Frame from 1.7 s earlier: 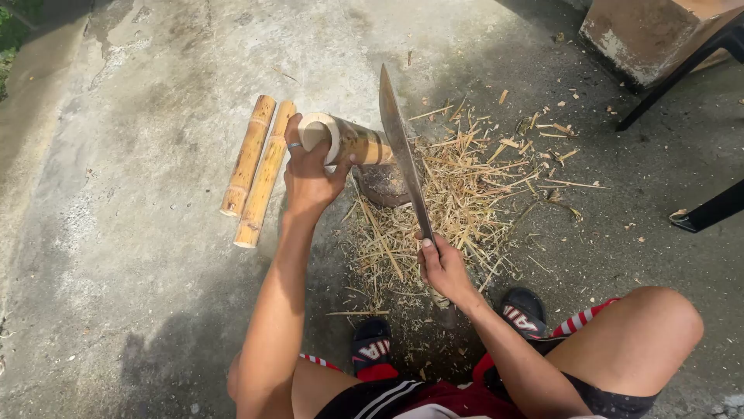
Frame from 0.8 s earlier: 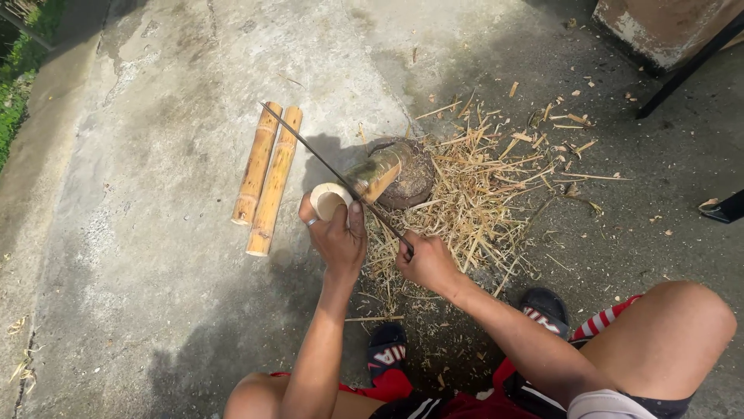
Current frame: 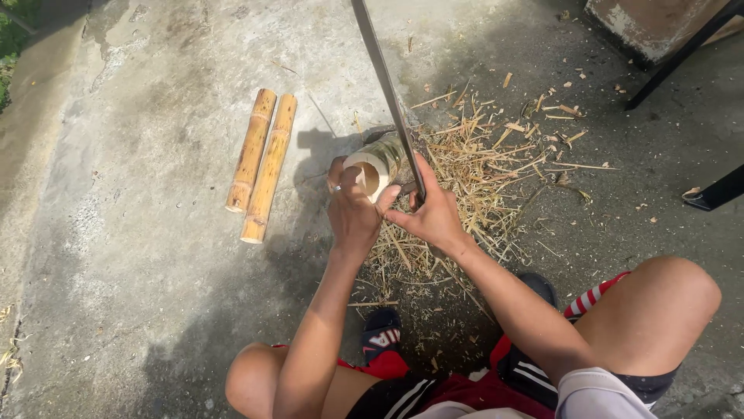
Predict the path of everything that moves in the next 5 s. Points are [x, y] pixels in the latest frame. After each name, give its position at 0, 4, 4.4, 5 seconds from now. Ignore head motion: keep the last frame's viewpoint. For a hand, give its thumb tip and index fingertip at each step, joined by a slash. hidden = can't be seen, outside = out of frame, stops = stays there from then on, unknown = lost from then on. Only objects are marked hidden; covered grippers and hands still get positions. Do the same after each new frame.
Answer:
thick hollow bamboo tube: [377, 165] [408, 188] [408, 181] [403, 200]
machete with wrapped handle: [395, 111] [473, 128] [469, 131] [465, 147]
right hand: [392, 213]/[411, 155] [440, 181]/[472, 129] [436, 177]/[465, 129] [427, 182]/[467, 129]

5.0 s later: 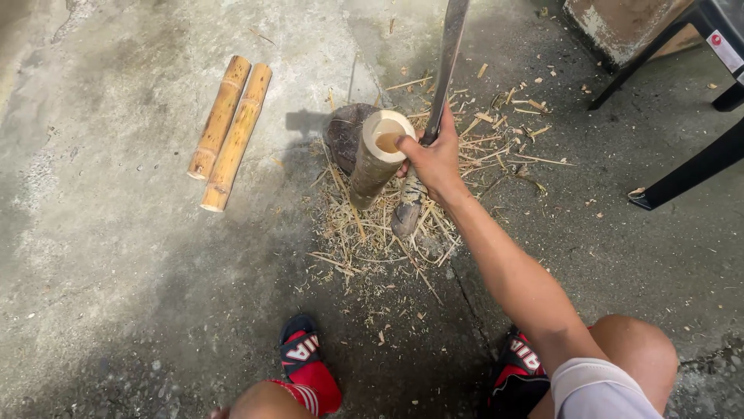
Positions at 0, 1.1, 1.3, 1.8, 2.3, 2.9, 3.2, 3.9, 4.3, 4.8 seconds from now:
thick hollow bamboo tube: [377, 157] [335, 213] [335, 228] [338, 229] [337, 231] [332, 230] [335, 229] [329, 225] stops
machete with wrapped handle: [437, 111] [356, 191] [341, 212] [334, 208] [332, 211] [350, 205] [331, 206] [356, 198] [364, 197] [348, 201]
left hand: [199, 397]/[190, 387] [349, 223]/[292, 194] [336, 243]/[294, 207] [334, 261]/[301, 219] [332, 259]/[297, 220] [327, 256]/[291, 218] [330, 258]/[298, 221] [323, 256]/[288, 217] [322, 253]/[289, 216] [319, 252]/[282, 211]
right hand: [400, 140]/[441, 94] [392, 257]/[392, 253] [381, 267]/[385, 268] [377, 264]/[383, 271] [374, 266]/[379, 267] [380, 253]/[387, 256] [372, 255]/[377, 256] [384, 244]/[390, 248] [390, 238]/[396, 241] [384, 246]/[391, 247]

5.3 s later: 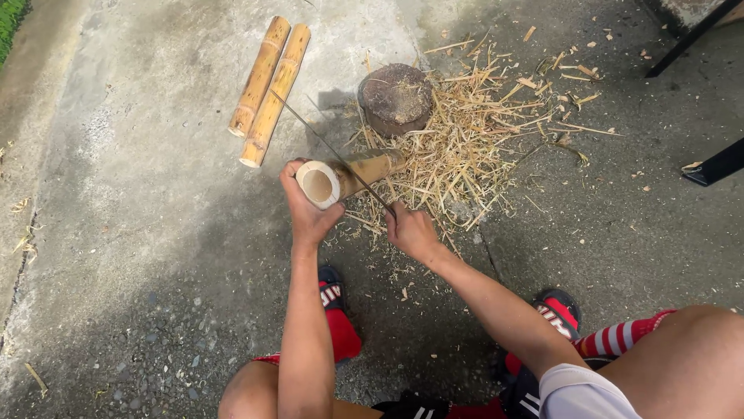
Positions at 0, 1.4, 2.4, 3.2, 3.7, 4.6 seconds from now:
thick hollow bamboo tube: [345, 177] [341, 174] [354, 179] [357, 185] [354, 193] [352, 187]
machete with wrapped handle: [348, 168] [403, 172] [342, 165] [346, 170] [364, 177] [357, 171]
left hand: [338, 201]/[304, 165] [332, 198]/[299, 163] [338, 176]/[315, 171] [343, 189]/[318, 178] stops
right hand: [390, 213]/[395, 215] [424, 218]/[431, 222] [385, 218]/[392, 223] [387, 217]/[391, 223] [397, 218]/[400, 225] [392, 215]/[397, 220]

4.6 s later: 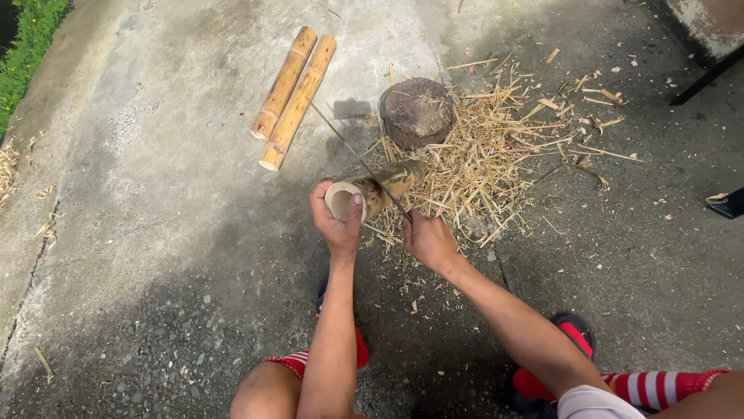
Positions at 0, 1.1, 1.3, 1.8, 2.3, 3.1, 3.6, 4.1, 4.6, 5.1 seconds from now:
machete with wrapped handle: [374, 177] [396, 170] [403, 181] [410, 177] [394, 172] [383, 177] [356, 176] [382, 167] [403, 169] [381, 170]
left hand: [356, 194]/[336, 186] [352, 188]/[323, 174] [354, 186]/[329, 170] [352, 184]/[329, 170] [350, 183]/[326, 173] [348, 183]/[325, 174] [350, 183]/[327, 175] [351, 184]/[328, 176] [354, 181]/[329, 171] [344, 175]/[327, 170]
right hand: [406, 222]/[411, 227] [416, 208]/[423, 213] [420, 213]/[425, 217] [426, 210]/[431, 214] [421, 219]/[428, 222] [408, 222]/[411, 233] [393, 216]/[397, 219] [405, 207]/[407, 218] [422, 201]/[429, 210] [407, 205]/[410, 213]

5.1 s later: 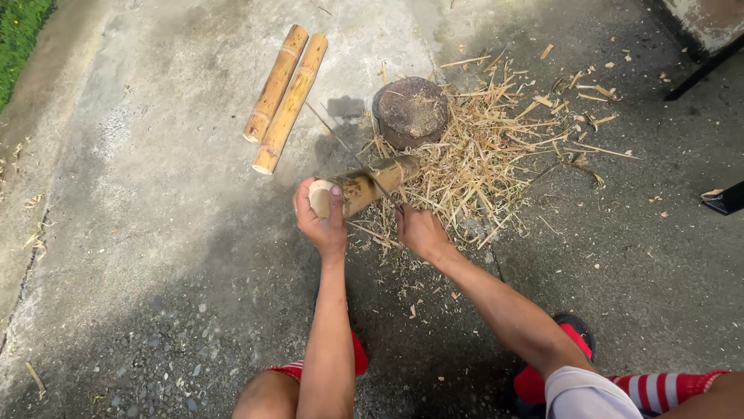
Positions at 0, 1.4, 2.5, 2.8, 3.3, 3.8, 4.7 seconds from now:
thick hollow bamboo tube: [358, 189] [353, 183] [353, 183] [356, 182] [359, 180] [356, 177] [332, 181]
machete with wrapped handle: [370, 175] [386, 171] [446, 171] [445, 155] [477, 139] [447, 24] [456, 58]
round dark wooden chopping block: [410, 113] [410, 113] [410, 113] [410, 113] [410, 113] [410, 113] [392, 110]
left hand: [333, 182]/[316, 177] [336, 181]/[313, 173] [348, 181]/[313, 171] [350, 176]/[316, 166] [359, 178]/[325, 167] [368, 182]/[328, 165] [339, 178]/[294, 160]
right hand: [397, 209]/[401, 217] [408, 206]/[413, 213] [445, 173]/[454, 154] [461, 164]/[438, 138] [464, 99]/[476, 84] outside outside

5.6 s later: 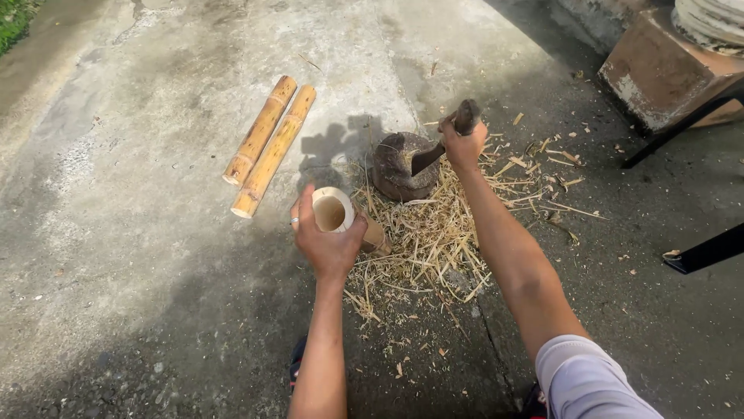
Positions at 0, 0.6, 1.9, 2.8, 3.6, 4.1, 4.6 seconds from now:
thick hollow bamboo tube: [348, 222] [348, 241] [395, 234] [425, 229] [379, 252] [378, 271] [376, 279]
machete with wrapped handle: [439, 148] [465, 196] [432, 325] [487, 185] [435, 240] [397, 233] [362, 227]
round dark wooden chopping block: [403, 166] [421, 222] [443, 304] stops
left hand: [360, 219]/[312, 188] [354, 222]/[307, 187] [399, 200]/[343, 159] [457, 216]/[406, 156] [373, 254]/[329, 212] [375, 271]/[330, 220] [372, 284]/[328, 235]
right hand: [441, 123]/[450, 120] [474, 155]/[475, 160] [435, 406]/[425, 367] [423, 248]/[453, 208] [438, 316]/[438, 314] [423, 324]/[417, 308] [404, 316]/[407, 305]

